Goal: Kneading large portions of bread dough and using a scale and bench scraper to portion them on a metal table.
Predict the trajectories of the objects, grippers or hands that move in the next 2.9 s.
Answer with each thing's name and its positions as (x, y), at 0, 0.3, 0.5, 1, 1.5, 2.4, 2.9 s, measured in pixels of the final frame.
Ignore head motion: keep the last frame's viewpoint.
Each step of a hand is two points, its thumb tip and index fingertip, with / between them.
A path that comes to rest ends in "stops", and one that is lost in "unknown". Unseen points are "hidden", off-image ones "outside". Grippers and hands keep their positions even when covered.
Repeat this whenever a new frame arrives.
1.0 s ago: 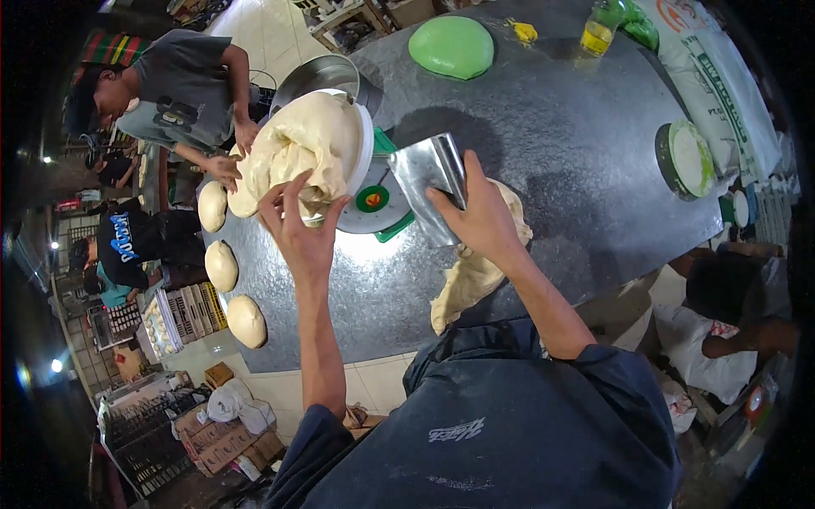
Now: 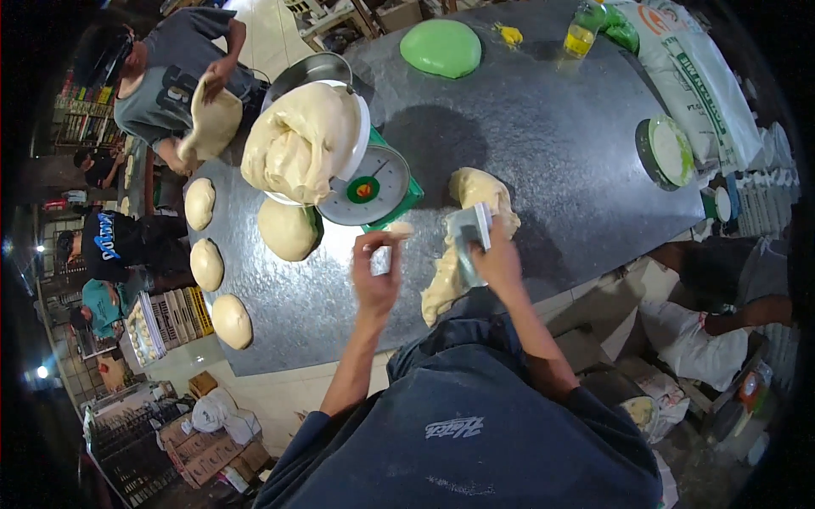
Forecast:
large pale dough lump: (301, 140) (301, 140) (301, 140) (269, 163) (284, 325) (321, 321) (319, 326)
metal bench scraper: (470, 239) (474, 212) stops
left hand: (396, 250)/(385, 237) (450, 288)/(450, 269) (408, 280)/(404, 269) (335, 301)/(327, 288) (286, 348)/(294, 330) (299, 313)/(314, 316) (317, 350)/(320, 345)
right hand: (470, 244)/(486, 221) (470, 202)/(489, 170) (343, 107)/(357, 74) (246, 154)/(239, 128) (244, 320)/(234, 298) (300, 329)/(308, 308) (325, 364)/(327, 348)

